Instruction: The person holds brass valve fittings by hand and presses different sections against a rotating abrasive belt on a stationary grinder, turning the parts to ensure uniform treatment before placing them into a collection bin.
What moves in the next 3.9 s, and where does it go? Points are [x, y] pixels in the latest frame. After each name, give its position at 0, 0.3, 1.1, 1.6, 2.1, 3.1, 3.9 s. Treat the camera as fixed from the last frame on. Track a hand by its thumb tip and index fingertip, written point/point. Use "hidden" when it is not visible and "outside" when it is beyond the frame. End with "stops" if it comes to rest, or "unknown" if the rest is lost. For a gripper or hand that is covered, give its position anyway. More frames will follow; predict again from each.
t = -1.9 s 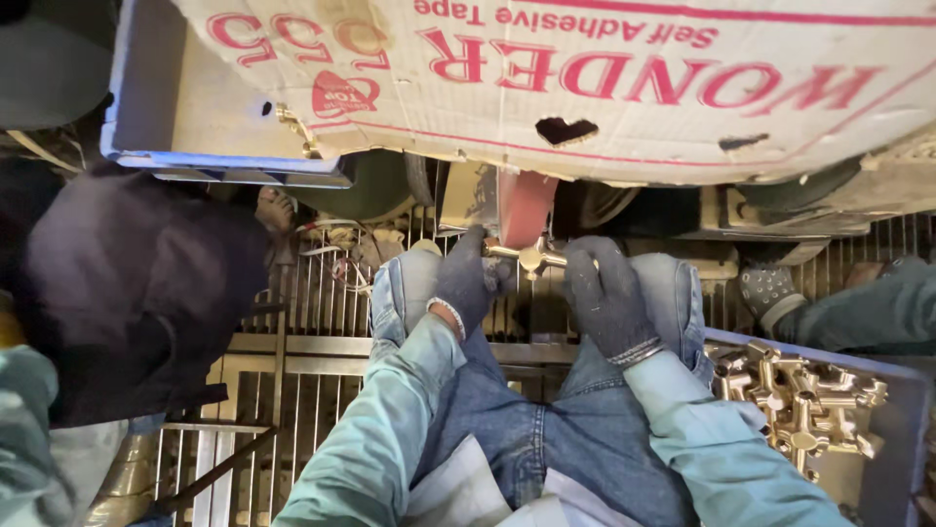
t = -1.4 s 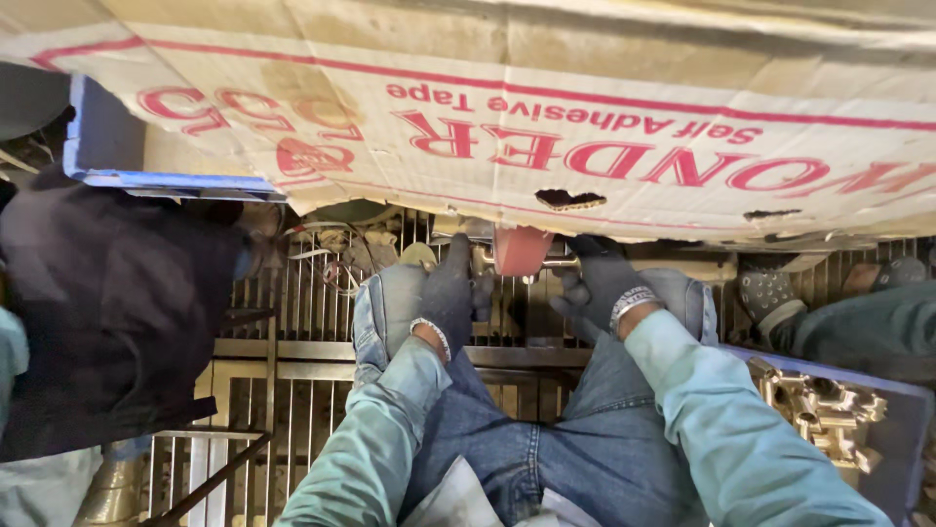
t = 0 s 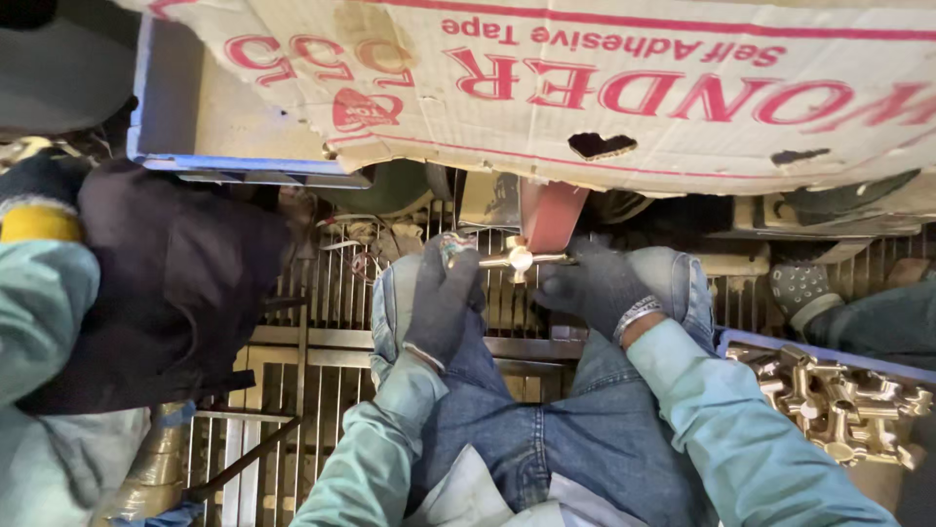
brass valve fitting: [519, 259] [515, 257] [591, 330] [557, 265] [560, 269] [545, 268] [534, 266]
left hand: [471, 253]/[470, 249] [462, 227]/[472, 246] [542, 364]/[525, 300] [546, 270]/[543, 284] [547, 265]/[543, 283] [492, 235]/[507, 258] [480, 241]/[495, 262]
right hand: [552, 291]/[556, 265] [564, 273]/[556, 274] [586, 365]/[584, 343] [566, 270]/[568, 243] [564, 272]/[554, 270] [582, 257]/[580, 273] [574, 276]/[579, 264]

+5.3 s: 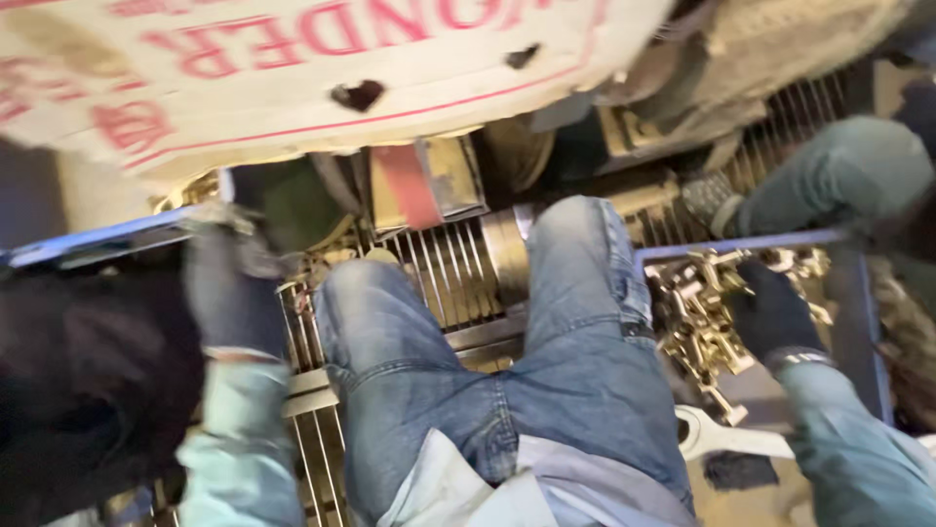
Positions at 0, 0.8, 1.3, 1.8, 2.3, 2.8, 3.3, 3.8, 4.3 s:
brass valve fitting: [197, 198] [124, 186] stops
brass valve fitting: hidden [442, 237] [449, 228] [436, 248] [405, 240] [397, 250] [434, 243] [451, 234] [454, 230]
left hand: [215, 223]/[230, 207] [373, 240]/[394, 243] [441, 229]/[443, 225] [412, 275]/[418, 265] [377, 283]/[383, 278] [405, 245]/[372, 249] [362, 233]/[383, 241] [405, 241]/[413, 232] [401, 243]/[403, 228]
right hand: [737, 291]/[746, 259] [506, 220]/[489, 216] [453, 234]/[472, 228] [487, 226]/[489, 221] [445, 235]/[445, 225] [409, 255]/[415, 248] [495, 227]/[481, 230] [502, 228]/[498, 229] [499, 251]/[499, 223]

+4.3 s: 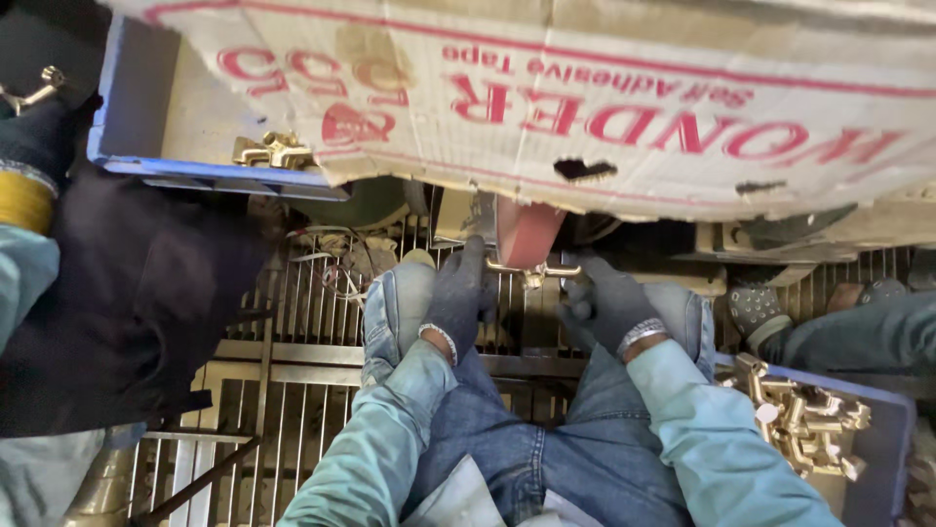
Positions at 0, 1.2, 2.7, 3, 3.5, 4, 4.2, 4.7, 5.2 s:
brass valve fitting: [534, 272] [495, 265] [554, 311] [534, 279] [529, 271] [560, 280] [560, 322] [504, 275] [495, 272]
left hand: [484, 271]/[488, 257] [447, 252]/[449, 254] [494, 289]/[508, 301] [491, 265]/[496, 255] [471, 240]/[487, 267] [499, 282]/[475, 248] [494, 345]/[467, 294] [463, 274]/[453, 258] [443, 243]/[455, 272]
right hand: [567, 304]/[574, 278] [523, 308]/[534, 289] [603, 315]/[592, 294] [577, 296]/[576, 272] [566, 306]/[573, 281] [605, 295]/[607, 262] [593, 331]/[606, 291] [533, 271]/[520, 271] [550, 269]/[538, 293]

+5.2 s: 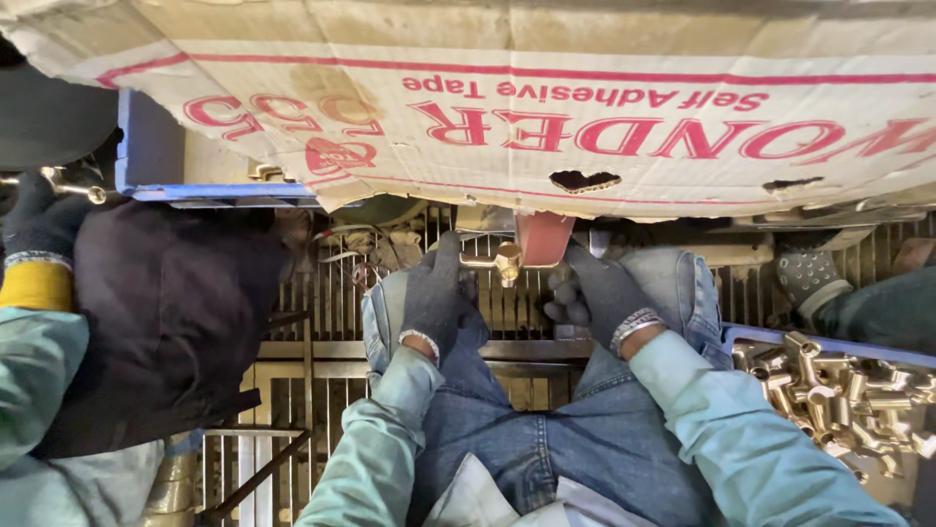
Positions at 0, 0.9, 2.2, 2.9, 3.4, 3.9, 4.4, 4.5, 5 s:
brass valve fitting: [507, 261] [572, 284] [593, 355] [536, 272] [529, 272] [511, 271] [429, 225] [410, 214] [303, 155]
left hand: [450, 234]/[465, 263] [559, 333]/[542, 287] [514, 314]/[523, 306] [485, 237]/[498, 261] [476, 241]/[491, 261] [488, 270]/[484, 259] [467, 270]/[449, 248] [468, 271]/[449, 247] [622, 365]/[615, 316]
right hand: [567, 253]/[556, 279] [578, 333]/[578, 290] [616, 357]/[590, 330] [571, 288]/[578, 285] [581, 277]/[580, 264] [599, 297]/[604, 268] [826, 409]/[856, 362] [822, 404]/[846, 364] outside/[923, 345]

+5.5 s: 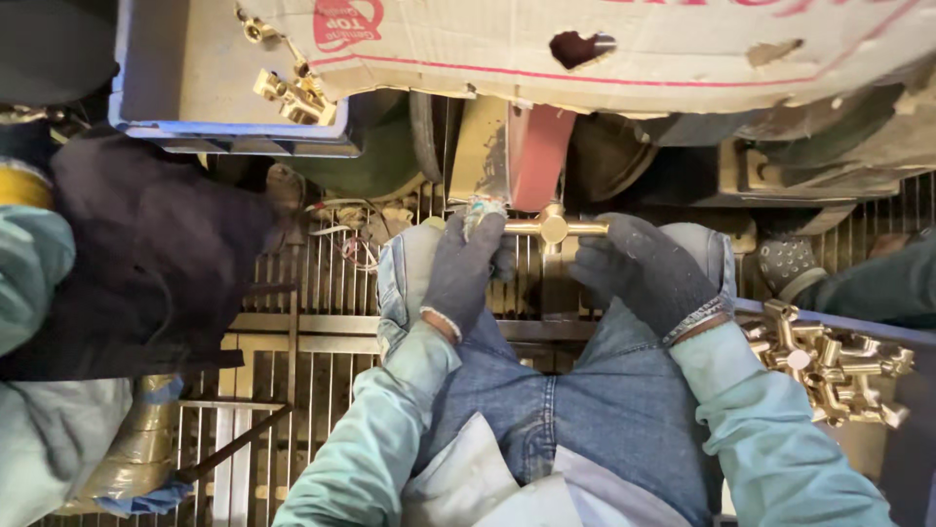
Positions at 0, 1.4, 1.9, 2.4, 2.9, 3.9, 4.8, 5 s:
brass valve fitting: [551, 228] [515, 240] [509, 248] [548, 241] [548, 226] [576, 260] [516, 232] [511, 227]
left hand: [498, 217]/[501, 223] [487, 248]/[474, 233] [507, 263]/[473, 247] [493, 204]/[516, 219] [488, 201]/[507, 214] [533, 297]/[497, 241] [466, 202]/[475, 226] [461, 197]/[471, 219]
right hand: [625, 228]/[599, 217] [529, 268]/[543, 263] [551, 226]/[525, 236] [610, 252]/[601, 258] [602, 234]/[596, 231] [642, 243]/[616, 213] [526, 212]/[533, 193] [544, 261]/[558, 255]

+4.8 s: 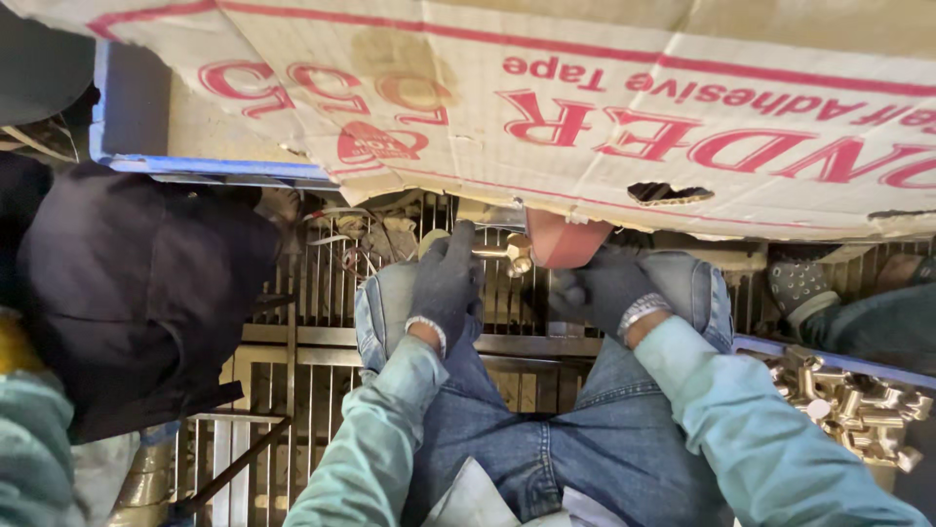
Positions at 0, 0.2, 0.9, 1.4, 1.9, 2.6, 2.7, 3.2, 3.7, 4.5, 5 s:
brass valve fitting: [519, 253] [513, 247] [590, 383] [561, 251] [547, 243] [619, 321] [593, 294] [532, 245] [513, 245] [599, 324] [561, 256]
left hand: [466, 225]/[475, 247] [461, 219]/[471, 241] [521, 355]/[523, 301] [509, 226]/[526, 230] [485, 209]/[506, 240] [574, 393]/[532, 316] [540, 343]/[515, 284] [486, 253]/[479, 237] [455, 217]/[470, 245] [561, 372]/[538, 304] [550, 265]/[549, 275]
right hand: [529, 228]/[537, 208] [546, 280]/[561, 274] [573, 406]/[571, 381] [615, 260]/[612, 244] [591, 277]/[600, 258] [627, 302]/[643, 252] [627, 285]/[620, 255] [550, 260]/[548, 232] [578, 239]/[561, 263] [608, 360]/[603, 333] [568, 265]/[566, 234]

